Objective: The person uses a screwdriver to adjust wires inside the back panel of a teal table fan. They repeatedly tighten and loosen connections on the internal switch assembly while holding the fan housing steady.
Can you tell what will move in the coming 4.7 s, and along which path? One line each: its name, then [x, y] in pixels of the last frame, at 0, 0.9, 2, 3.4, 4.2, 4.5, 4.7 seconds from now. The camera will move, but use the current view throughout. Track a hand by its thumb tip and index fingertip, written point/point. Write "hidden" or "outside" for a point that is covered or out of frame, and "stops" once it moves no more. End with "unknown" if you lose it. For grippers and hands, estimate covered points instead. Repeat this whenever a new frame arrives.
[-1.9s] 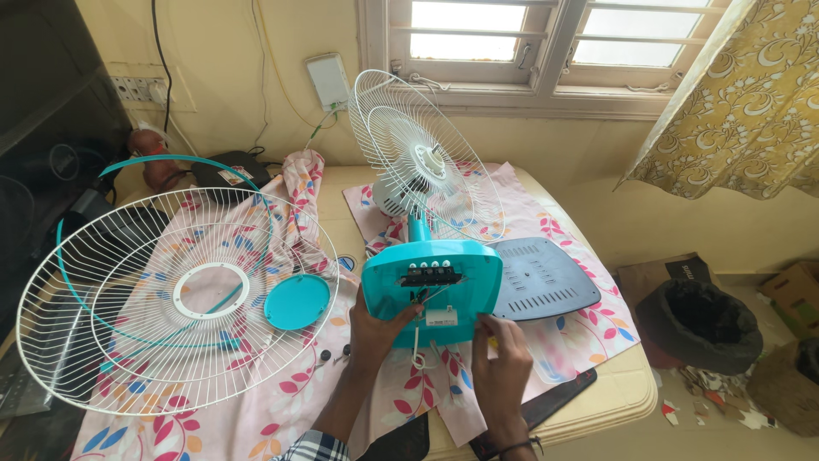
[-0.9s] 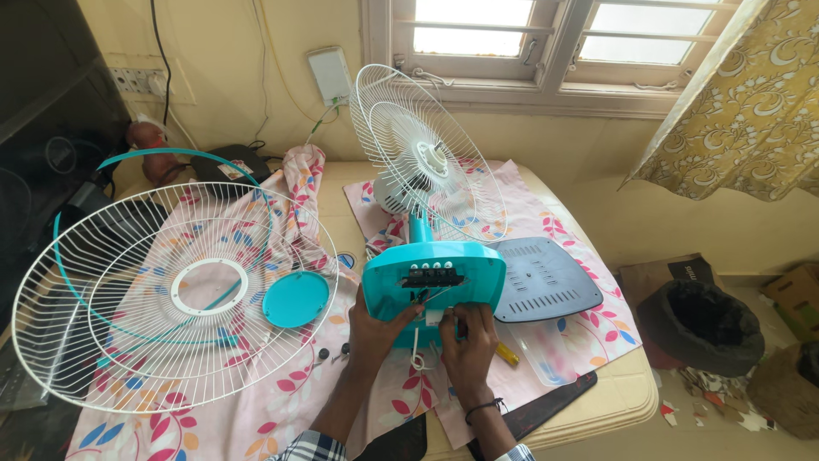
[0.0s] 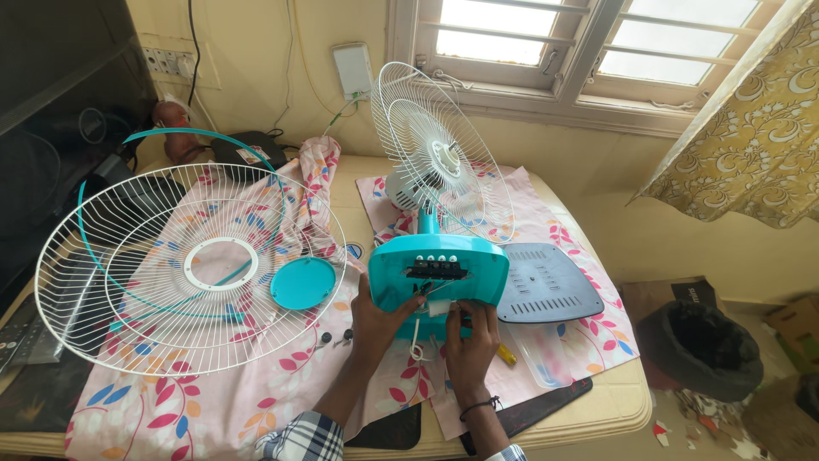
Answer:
white capacitor block: [440, 307] [443, 309] [451, 308] hidden [413, 326] stops
left hand: [423, 299]/[391, 275] [437, 341]/[434, 330] [431, 334]/[441, 305] [431, 326]/[431, 308] [375, 329]/[368, 310] [338, 332]/[332, 316] [339, 328]/[337, 317]
right hand: [454, 308]/[458, 305] [458, 309]/[463, 308] [458, 313]/[460, 313] [443, 319]/[443, 311] [432, 327]/[428, 318] stops

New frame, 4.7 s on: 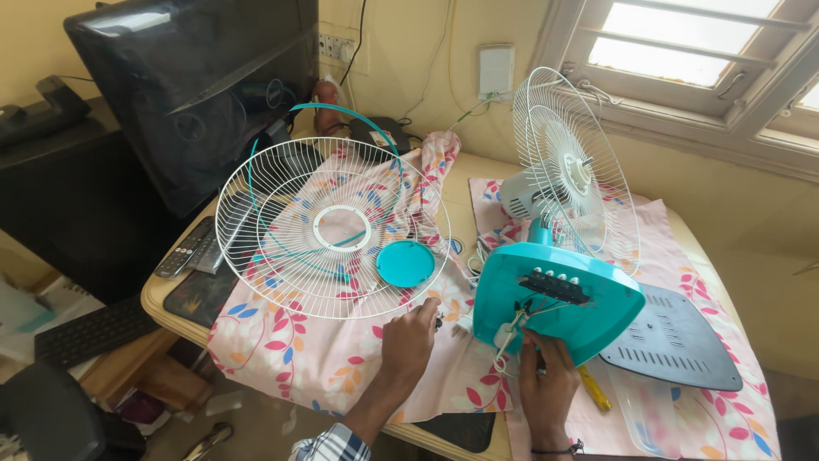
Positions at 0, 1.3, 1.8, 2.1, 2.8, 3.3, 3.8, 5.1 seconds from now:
black switch assembly with white buttons: [553, 286] [553, 286] [553, 283] [552, 282] [541, 294] [534, 325] [539, 334] [515, 339]
left hand: [434, 315]/[433, 304] [495, 333]/[494, 314] [525, 297]/[521, 267] [527, 289]/[525, 264] [513, 304]/[511, 288] [507, 331]/[507, 312] [499, 350]/[489, 308] [499, 368]/[491, 356]
right hand: [528, 342]/[527, 332] [540, 340]/[543, 327] [549, 339]/[549, 327] [548, 339]/[549, 327] [556, 342]/[564, 329] [552, 343]/[559, 329] [567, 347]/[565, 335] [546, 342]/[541, 338]

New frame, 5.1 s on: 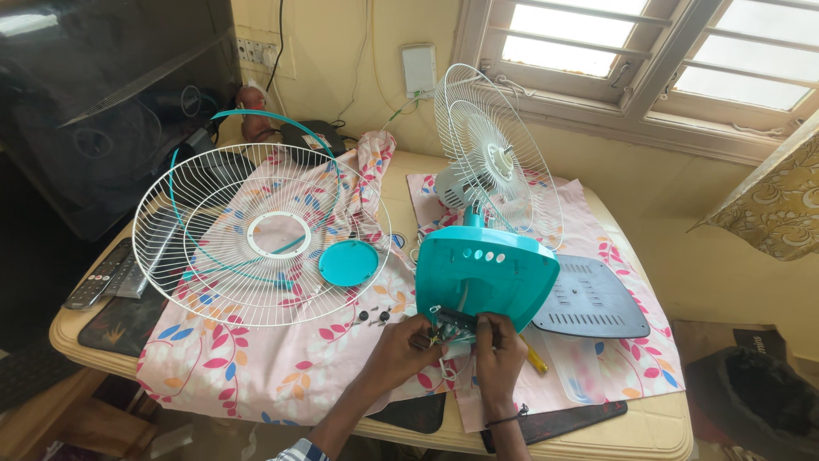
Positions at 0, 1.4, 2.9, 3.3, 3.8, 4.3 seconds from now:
teal table fan: [482, 236] [482, 236] [474, 221] stops
black switch assembly with white buttons: [457, 320] [435, 313] [435, 313] [429, 314] hidden hidden
left hand: [445, 351]/[436, 340] [406, 297]/[398, 281] [417, 268]/[416, 263] [439, 320]/[433, 291] [445, 344]/[445, 316] [453, 350]/[455, 314]
right hand: [484, 319]/[481, 316] [465, 321]/[465, 325] [501, 311]/[503, 306] [498, 314]/[505, 303] [498, 317]/[506, 305] [512, 332]/[523, 315]

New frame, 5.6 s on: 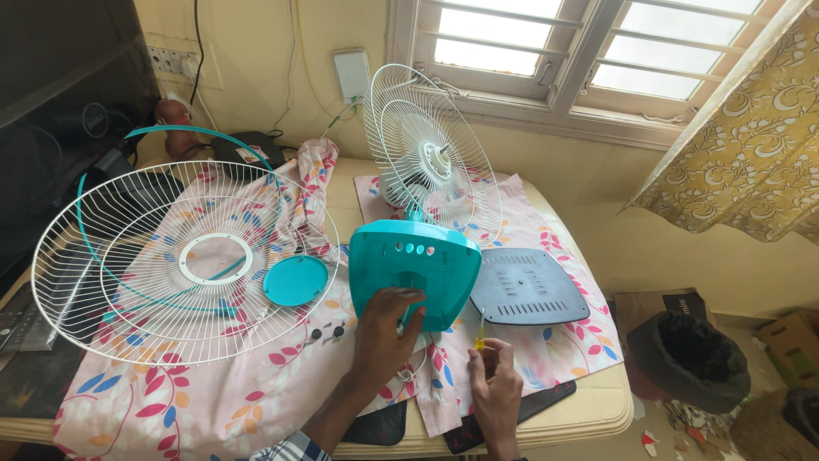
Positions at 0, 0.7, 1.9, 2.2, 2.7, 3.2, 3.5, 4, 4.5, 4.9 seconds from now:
teal table fan: [415, 229] [415, 229] [400, 232] [394, 229] stops
black slotted base cover: [529, 286] [529, 286] [517, 273] [512, 276] [533, 264] [547, 250] [511, 274] [521, 297] [487, 293] [490, 292]
yellow-handled screwdriver: [480, 343] [450, 352] stops
left hand: [421, 310]/[421, 298] [340, 291]/[331, 277] [373, 258]/[367, 253] [367, 254]/[361, 253] [367, 254]/[362, 255] [366, 255]/[361, 251] [365, 254]/[360, 253] [366, 252]/[361, 251] [361, 258]/[356, 249] [336, 303]/[316, 281]
right hand: [474, 351]/[485, 343] [467, 346]/[470, 338] [486, 324]/[495, 278] [499, 321]/[496, 290] [531, 320]/[525, 286] [572, 302]/[575, 292] [548, 318]/[548, 309] [562, 334]/[590, 329] [526, 312]/[537, 302] [532, 319]/[555, 309]

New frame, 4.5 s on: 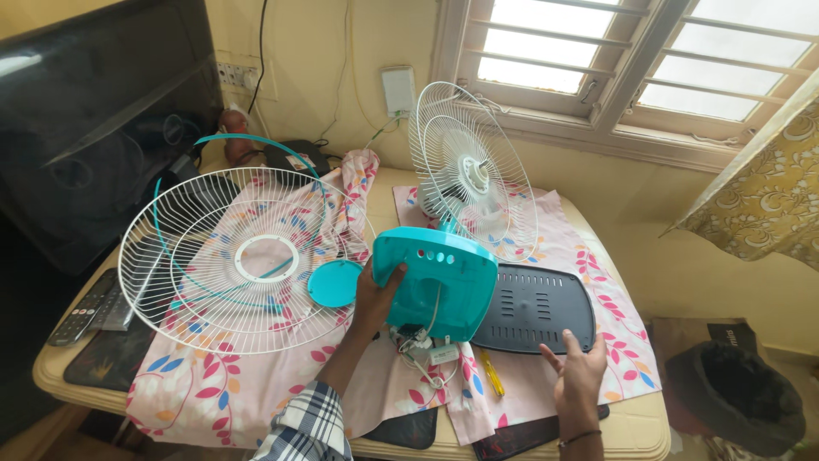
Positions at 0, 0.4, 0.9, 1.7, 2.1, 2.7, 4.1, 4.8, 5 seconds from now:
black switch assembly with white buttons: [412, 334] [412, 334] [418, 326] [427, 313] [450, 312] [465, 327] [474, 328] [464, 323] [456, 323]
left hand: [404, 266]/[400, 258] [379, 308]/[362, 286] [413, 356]/[419, 318] [417, 301]/[417, 289] [434, 290]/[439, 288] [385, 342]/[389, 334] [448, 352]/[428, 309] [422, 336]/[424, 325] [412, 338]/[414, 326]
right hand: [567, 331]/[578, 322] [573, 340]/[598, 331] [519, 351]/[521, 340] [465, 344]/[470, 332] [462, 335]/[471, 313] [482, 349]/[488, 340] [499, 343]/[500, 339] [490, 341]/[491, 340] [484, 339]/[485, 337]

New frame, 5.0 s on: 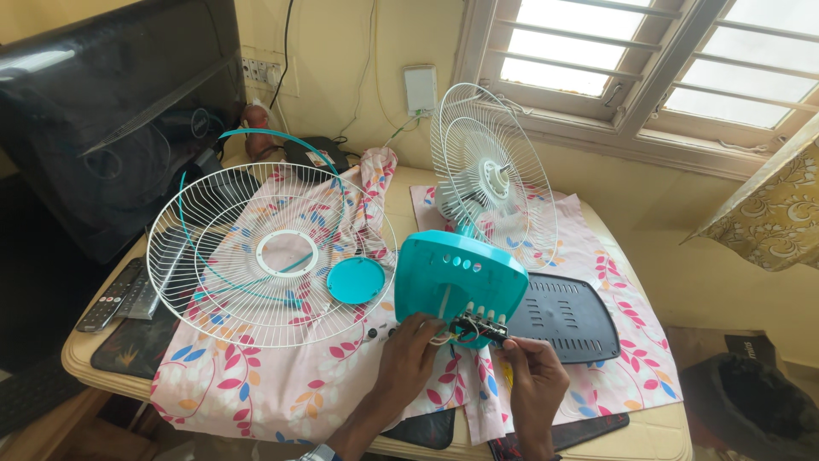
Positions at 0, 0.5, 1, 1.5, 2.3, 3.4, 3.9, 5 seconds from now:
black switch assembly with white buttons: [480, 327] [475, 321] [468, 303] [478, 290] [481, 285] [480, 282] [481, 280] [479, 275]
left hand: [438, 339]/[441, 327] [445, 369]/[429, 320] [435, 248]/[424, 204] [457, 293]/[450, 245] [460, 293]/[449, 244] [459, 296]/[449, 248] [458, 291]/[449, 245] [458, 284]/[447, 246]
right hand: [509, 343]/[511, 341] [503, 335]/[504, 334] [496, 319]/[498, 318] [502, 310]/[504, 310] [508, 301]/[510, 300] [507, 295]/[507, 293] [506, 294]/[506, 294] [505, 283]/[516, 295]

